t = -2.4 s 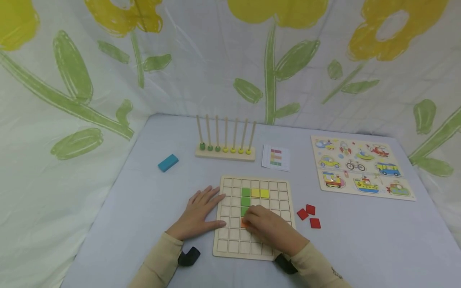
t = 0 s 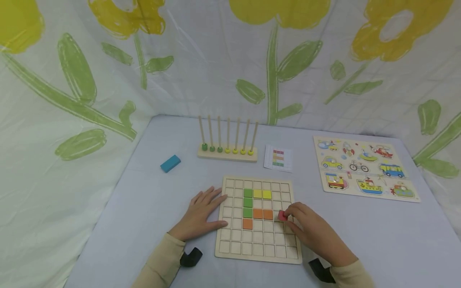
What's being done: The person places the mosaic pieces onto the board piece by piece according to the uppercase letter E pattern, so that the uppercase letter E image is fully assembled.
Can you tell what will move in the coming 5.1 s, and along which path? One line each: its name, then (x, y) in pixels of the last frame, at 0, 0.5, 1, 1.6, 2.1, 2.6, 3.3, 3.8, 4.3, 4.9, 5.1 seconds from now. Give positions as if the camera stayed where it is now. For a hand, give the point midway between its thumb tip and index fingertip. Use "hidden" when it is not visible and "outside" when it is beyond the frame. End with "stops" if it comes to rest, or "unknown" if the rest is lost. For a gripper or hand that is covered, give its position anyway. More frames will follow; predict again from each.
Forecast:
red square mosaic tile: (282, 216) (252, 232) (247, 235) stops
red square mosaic tile: (317, 225) (317, 225) (317, 225) (317, 225) (317, 225) (317, 225) (317, 222) (296, 226) (270, 236) (260, 237) (258, 236)
right hand: (282, 223) (250, 238) (246, 240) (244, 240) (270, 232) (315, 228) (315, 228) (295, 232) (267, 242) (257, 242) (255, 242)

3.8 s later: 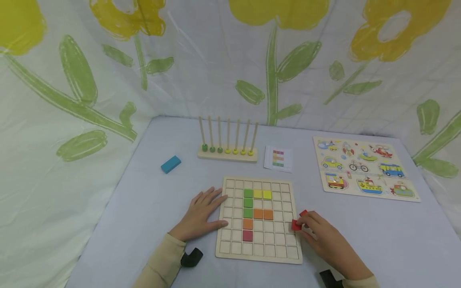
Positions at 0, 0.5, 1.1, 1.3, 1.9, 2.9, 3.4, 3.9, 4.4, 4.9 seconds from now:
red square mosaic tile: (296, 226) (270, 236) (260, 237) stops
red square mosaic tile: (304, 214) (304, 214) (304, 214) (304, 214) (304, 214) (306, 216) (307, 214) (303, 212) (283, 223) (273, 237)
right hand: (295, 232) (268, 242) (257, 242) (256, 242) (255, 242) (303, 218) (305, 218) (301, 216) (283, 230) (272, 241)

